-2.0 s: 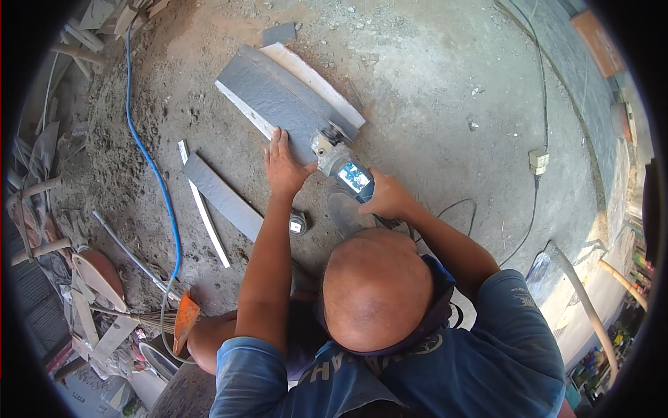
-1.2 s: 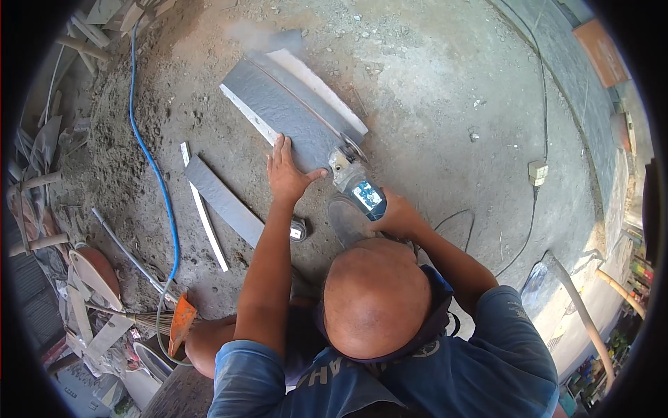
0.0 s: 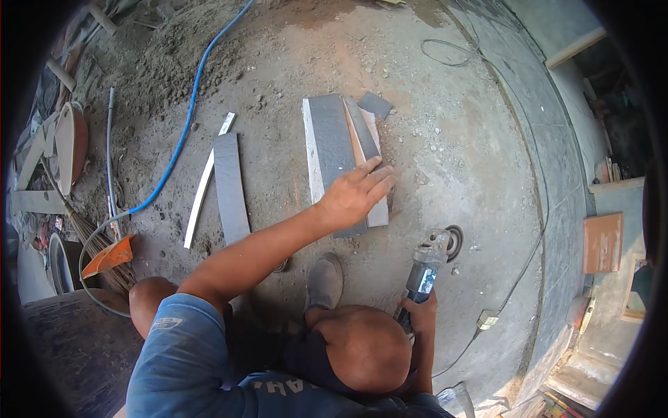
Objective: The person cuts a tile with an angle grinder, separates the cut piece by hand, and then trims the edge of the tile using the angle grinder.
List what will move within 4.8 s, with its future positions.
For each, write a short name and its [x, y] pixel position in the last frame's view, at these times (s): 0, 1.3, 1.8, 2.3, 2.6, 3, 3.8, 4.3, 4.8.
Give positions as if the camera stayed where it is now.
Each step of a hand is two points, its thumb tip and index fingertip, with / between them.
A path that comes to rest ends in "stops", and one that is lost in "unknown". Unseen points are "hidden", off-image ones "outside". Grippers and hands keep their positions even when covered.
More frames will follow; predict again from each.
blue and silver angle grinder: [426, 270] hidden hidden [433, 271] [452, 269] [443, 254] [460, 286] [469, 287] [457, 204]
gray rectangular tile: [335, 157] [335, 157] [335, 157] [335, 157] [338, 165] [330, 161] [359, 174] [364, 172] [369, 169]
narrow tile strip with terracotta back: [366, 143] [180, 175] [182, 190] stops
left hand: [378, 192]/[392, 176] [199, 196]/[195, 190] [193, 214]/[190, 217] [253, 185]/[233, 179] [367, 195]/[328, 164] [348, 197]/[316, 166] [373, 202]/[345, 175] [379, 201]/[352, 173] [382, 201]/[358, 170]

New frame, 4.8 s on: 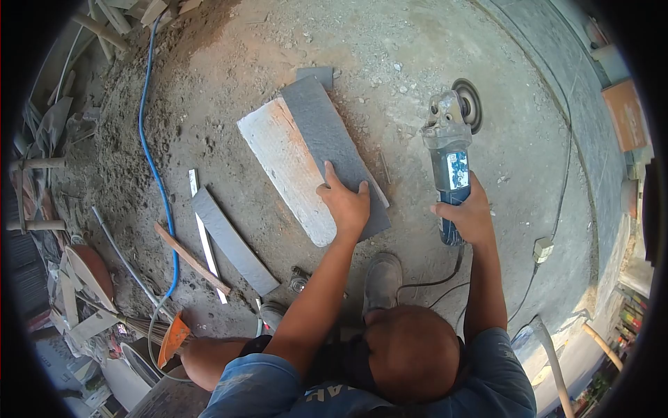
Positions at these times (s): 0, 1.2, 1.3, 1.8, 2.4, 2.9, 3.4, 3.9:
blue and silver angle grinder: [451, 159] [320, 100] [342, 95] [468, 113] [326, 102] [302, 95] stops
gray rectangular tile: [335, 157] [340, 173] [337, 161] [337, 154] [340, 168] [328, 166] stops
left hand: [365, 187]/[322, 166] [343, 195]/[332, 146] [339, 211]/[353, 160] [349, 211]/[380, 166] [344, 186]/[310, 134] [342, 187]/[303, 135] unknown
right hand: [438, 207]/[450, 179] [336, 142]/[350, 116] [353, 138]/[366, 114] [472, 160]/[475, 126] [339, 145]/[353, 120] [310, 133]/[327, 109] [306, 133]/[323, 111] [308, 133]/[322, 113]

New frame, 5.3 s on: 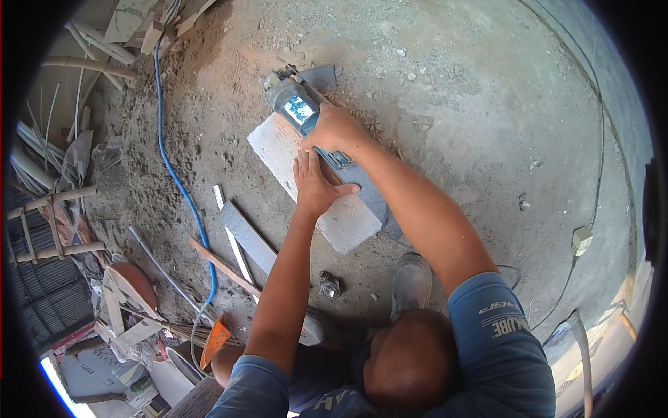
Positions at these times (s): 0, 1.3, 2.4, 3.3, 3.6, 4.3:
blue and silver angle grinder: [295, 107] [299, 110] [302, 113] [305, 117] [308, 118] [312, 122]
right hand: [309, 145]/[326, 118] [312, 150]/[331, 120] [314, 154]/[333, 123] [319, 159]/[338, 128] [321, 161]/[339, 129] [325, 163]/[342, 134]

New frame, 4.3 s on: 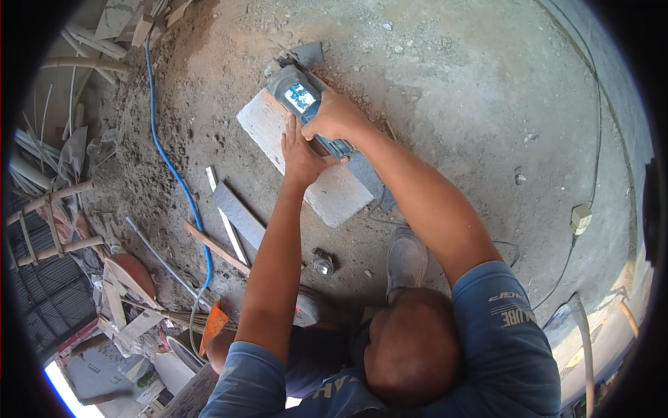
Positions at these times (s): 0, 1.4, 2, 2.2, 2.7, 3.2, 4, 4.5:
blue and silver angle grinder: [297, 95] [305, 101] [309, 105] [309, 105] [313, 109] [315, 111] [320, 115] [324, 117]
right hand: [310, 134]/[328, 106] [320, 143]/[339, 111] [327, 147]/[342, 117] [328, 148]/[343, 117] [331, 151]/[347, 120] [334, 154]/[349, 122] [338, 161]/[354, 126] [340, 163]/[357, 127]

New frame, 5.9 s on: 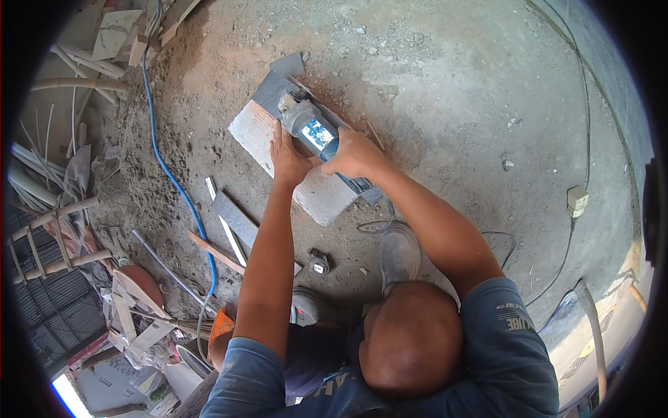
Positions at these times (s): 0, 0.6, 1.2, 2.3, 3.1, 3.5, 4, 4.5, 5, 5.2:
blue and silver angle grinder: [312, 129] [317, 132] [322, 137] [331, 146] [339, 151] [342, 154] [346, 158] [351, 161] [354, 166] [356, 167]
right hand: [331, 169]/[343, 139] [334, 175]/[350, 143] [339, 180]/[354, 145] [350, 189]/[363, 155] [358, 196]/[370, 162] [361, 197]/[374, 164] unknown

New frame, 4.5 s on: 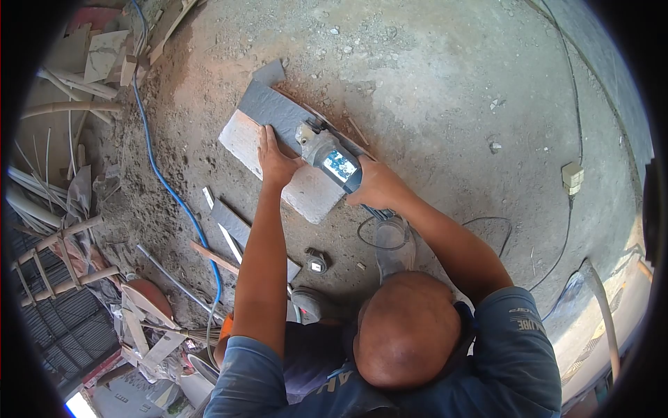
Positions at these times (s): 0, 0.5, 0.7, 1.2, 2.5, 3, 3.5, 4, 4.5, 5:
blue and silver angle grinder: [333, 159] [337, 163] [338, 164] [342, 166] [354, 176] [359, 180] [365, 184] [368, 187] [372, 190] [377, 193]
right hand: [353, 200]/[363, 166] [357, 203]/[367, 168] [359, 204]/[369, 169] [362, 207]/[372, 173] [375, 215]/[382, 182] [379, 221]/[387, 185] [382, 224]/[390, 191] [387, 227]/[394, 195] [391, 231]/[398, 198] [394, 234]/[401, 201]

